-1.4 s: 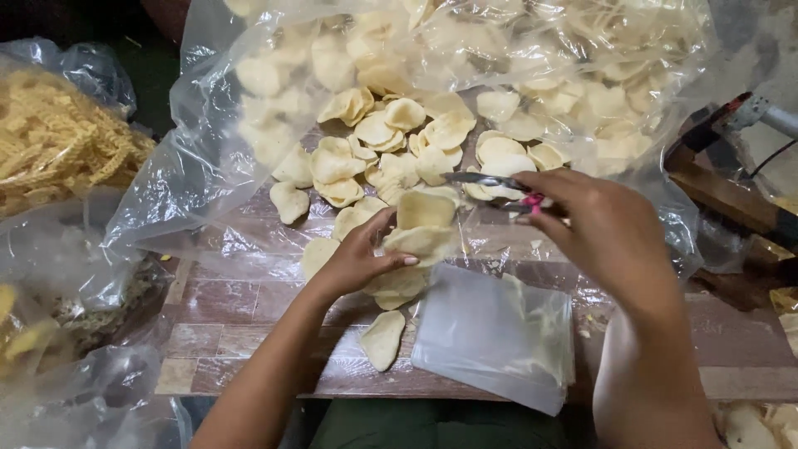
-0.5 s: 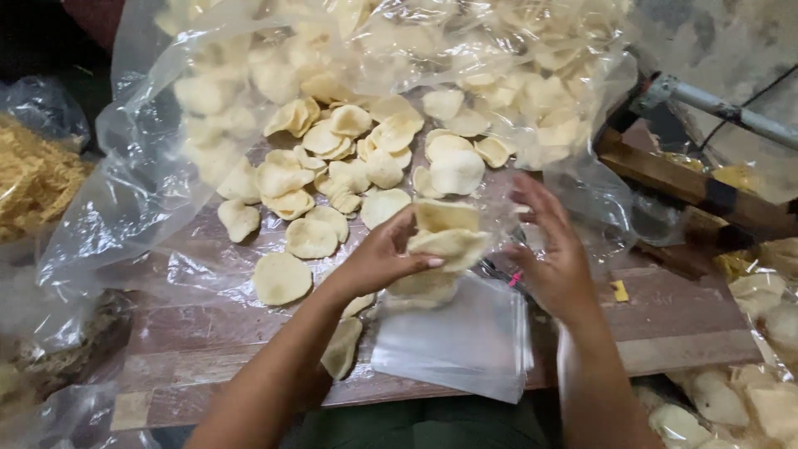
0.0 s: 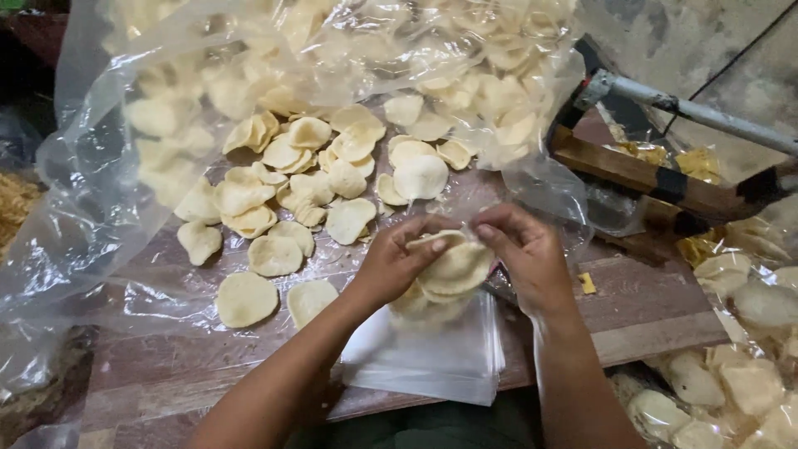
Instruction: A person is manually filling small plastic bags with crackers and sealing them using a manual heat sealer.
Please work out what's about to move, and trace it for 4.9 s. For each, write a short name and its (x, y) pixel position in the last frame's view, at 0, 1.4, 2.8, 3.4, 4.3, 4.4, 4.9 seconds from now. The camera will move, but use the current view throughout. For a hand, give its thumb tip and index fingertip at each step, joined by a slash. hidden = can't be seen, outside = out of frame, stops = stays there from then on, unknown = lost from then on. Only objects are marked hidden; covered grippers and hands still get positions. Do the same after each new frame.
small clear cracker bag: (444, 269) (648, 199) (592, 232) (638, 299) hidden hidden hidden
small clear cracker bag: hidden hidden hidden hidden (435, 332) (435, 332) (423, 273)
left hand: (449, 244)/(456, 226) (634, 119)/(629, 125) (575, 168)/(578, 174) (664, 258)/(640, 252) (421, 298)/(429, 276) (410, 303)/(414, 272) (381, 269)/(382, 266)
right hand: (480, 231)/(475, 225) (748, 159)/(740, 162) (707, 206)/(683, 218) (677, 301)/(692, 262) (459, 293)/(457, 280) (437, 298)/(442, 272) (471, 257)/(472, 256)

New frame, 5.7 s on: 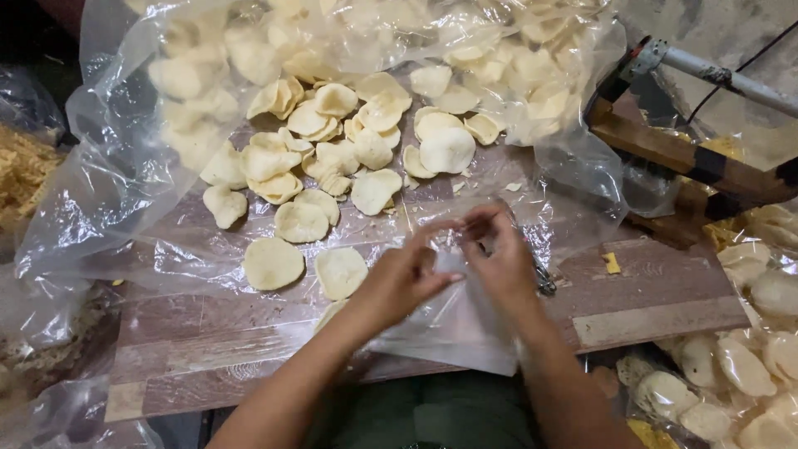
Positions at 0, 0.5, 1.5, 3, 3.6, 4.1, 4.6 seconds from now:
metal tongs with pink band: (536, 267) (498, 221) (374, 191) (453, 278) (379, 229) (389, 204) (381, 166)
small clear cracker bag: (451, 268) (276, 231) (313, 209) (279, 212) (296, 208) (295, 208) (283, 201)
pale oval cracker: (375, 191) (375, 191) (329, 195) (404, 293) (340, 209) hidden hidden
left hand: (456, 283)/(452, 230) (279, 204)/(283, 195) (310, 177)/(316, 175) (287, 197)/(296, 179) (304, 197)/(300, 167) (314, 192)/(313, 168) (274, 184)/(281, 181)
right hand: (460, 245)/(466, 226) (492, 247)/(512, 202) (372, 196)/(362, 199) (463, 292)/(463, 273) (390, 257)/(395, 234) (404, 226)/(404, 203) (398, 194)/(398, 182)

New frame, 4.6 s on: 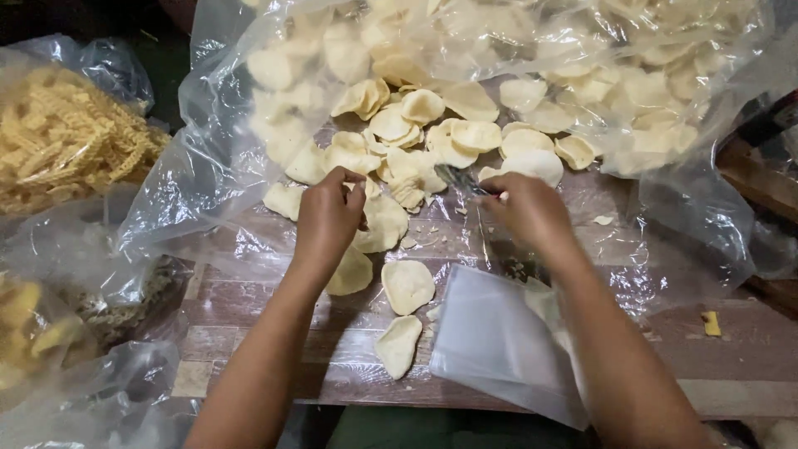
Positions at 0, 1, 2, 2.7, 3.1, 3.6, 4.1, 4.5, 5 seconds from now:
metal tongs with pink band: (474, 186) (473, 223) (466, 232) (413, 242) (508, 240) (551, 271) (596, 305) stops
small clear cracker bag: (368, 210) (372, 216) (391, 224) (345, 216) (400, 225) (410, 221) (572, 244) (595, 314) (684, 291)
pale curved cracker: (408, 286) (408, 286) (410, 218) hidden hidden hidden hidden hidden hidden
left hand: (361, 190)/(367, 188) (358, 185)/(374, 182) (375, 197)/(391, 177) (304, 174)/(321, 157) (392, 187)/(405, 162) (396, 147)/(416, 134) (611, 310)/(599, 182) (635, 300)/(644, 242) (668, 234)/(684, 230)
right hand: (484, 215)/(482, 201) (466, 227)/(466, 218) (481, 260)/(481, 235) (424, 269)/(429, 258) (522, 252)/(512, 229) (531, 304)/(563, 267) (599, 240)/(607, 237) (719, 268)/(719, 237) (761, 259)/(736, 245)

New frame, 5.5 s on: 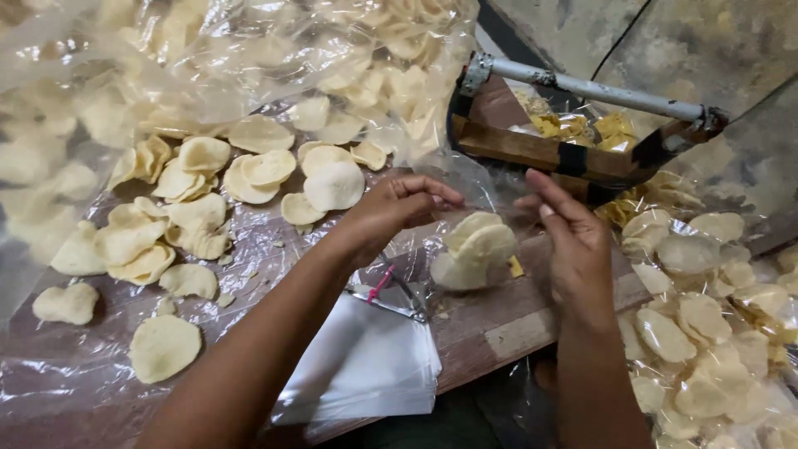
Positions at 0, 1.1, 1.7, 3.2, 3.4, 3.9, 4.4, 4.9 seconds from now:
metal tongs with pink band: (387, 291) (387, 291) (387, 291) (387, 291) (387, 291) (387, 291) (387, 291) (361, 227)
small clear cracker bag: (476, 247) (548, 167) (558, 203) hidden hidden hidden hidden hidden
small clear cracker bag: hidden hidden hidden (349, 344) (349, 344) (311, 281) (271, 300) (128, 283)
left hand: (440, 199)/(460, 193) (522, 89)/(521, 91) (517, 150)/(519, 153) (329, 307)/(324, 286) (329, 314)/(326, 287) (279, 272)/(288, 275) (287, 276)/(282, 280) (160, 273)/(154, 253)
right hand: (542, 208)/(534, 172) (631, 115)/(623, 121) (632, 218)/(648, 204) (349, 308)/(343, 279) (355, 294)/(355, 287) (369, 259)/(364, 261) (269, 306)/(289, 289) (360, 259)/(373, 200)

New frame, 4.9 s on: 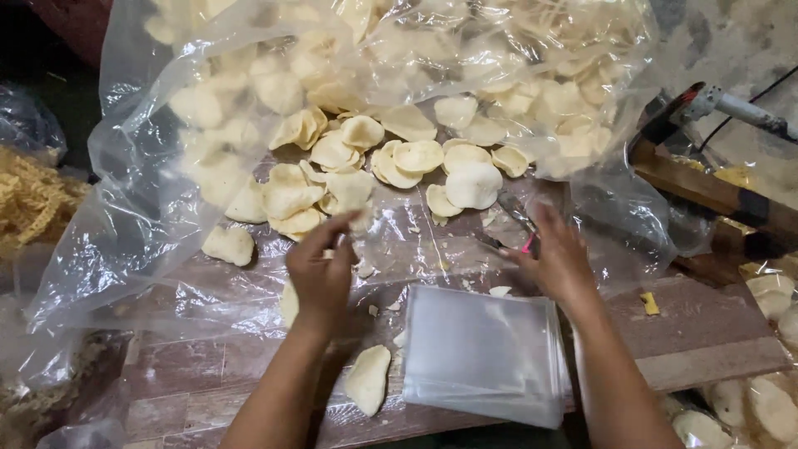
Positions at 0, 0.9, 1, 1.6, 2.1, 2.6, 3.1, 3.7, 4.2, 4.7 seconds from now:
metal tongs with pink band: (519, 232) (460, 239) (458, 244) (436, 253) (432, 243) (460, 212) (439, 241) (434, 207) (440, 212) (441, 237)
small clear cracker bag: (349, 243) (333, 244) (335, 245) (293, 248) (324, 246) (311, 239) (308, 238) (304, 226) (302, 223) (313, 221)
large white round cracker: (474, 185) (400, 234) (398, 241) (379, 231) (384, 231) (355, 237) hidden hidden hidden hidden
yellowish oval cracker: (418, 156) (418, 156) (418, 156) (418, 156) (418, 156) (418, 156) (378, 240) (351, 225) hidden hidden
yellowish round cracker: (395, 167) (395, 167) (395, 167) (395, 167) (395, 167) (395, 167) (395, 167) (395, 167) (382, 198) (333, 211)
left hand: (351, 238)/(358, 219) (354, 225)/(353, 204) (362, 230)/(358, 206) (348, 226)/(345, 197) (366, 231)/(368, 214) (339, 221)/(341, 204) (335, 219)/(341, 202) (329, 220)/(336, 201) (320, 214)/(326, 194) (350, 229)/(348, 205)
right hand: (506, 264)/(530, 208) (478, 269)/(469, 245) (471, 264)/(466, 241) (446, 274)/(442, 250) (451, 264)/(444, 247) (470, 235)/(462, 202) (453, 264)/(440, 247) (450, 238)/(439, 197) (445, 248)/(438, 231) (455, 266)/(433, 222)

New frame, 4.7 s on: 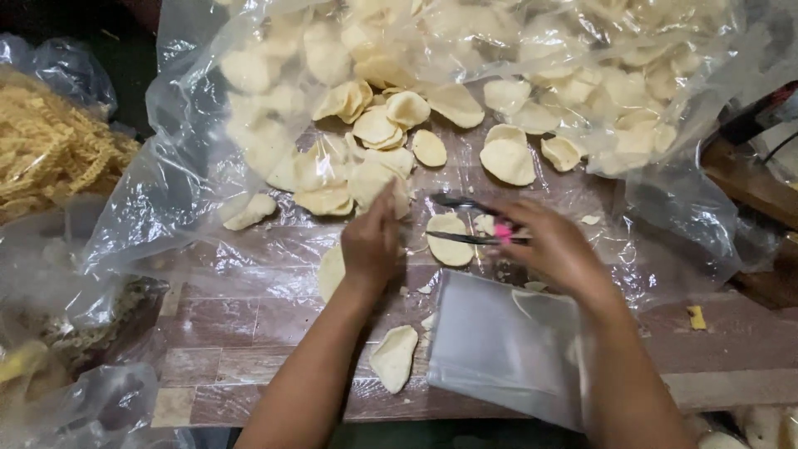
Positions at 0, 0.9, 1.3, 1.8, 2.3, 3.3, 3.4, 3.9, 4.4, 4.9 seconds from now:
metal tongs with pink band: (486, 224) (500, 237) (469, 240) (545, 251) (563, 250) (619, 247) stops
small clear cracker bag: (362, 193) (367, 198) (367, 204) (423, 201) (539, 244) (648, 332) (641, 331) (618, 312) (619, 316) (633, 343)
small oval cracker: (450, 239) (450, 220) (415, 220) (470, 218) hidden hidden hidden hidden hidden hidden
left hand: (394, 206)/(395, 181) (382, 203)/(390, 181) (425, 229)/(428, 205) (415, 147)/(422, 130) (574, 176)/(589, 168) (648, 335)/(647, 262) (647, 337)/(624, 253) (614, 332)/(623, 250) (624, 336)/(630, 270) (657, 307)/(663, 280)
right hand: (499, 256)/(480, 208) (518, 258)/(509, 235) (486, 267)/(479, 246) (546, 281)/(567, 237) (560, 258)/(577, 218) (728, 255)/(702, 252) (754, 262)/(709, 251) (692, 299)/(671, 274) (671, 300)/(658, 292) (686, 281)/(682, 277)

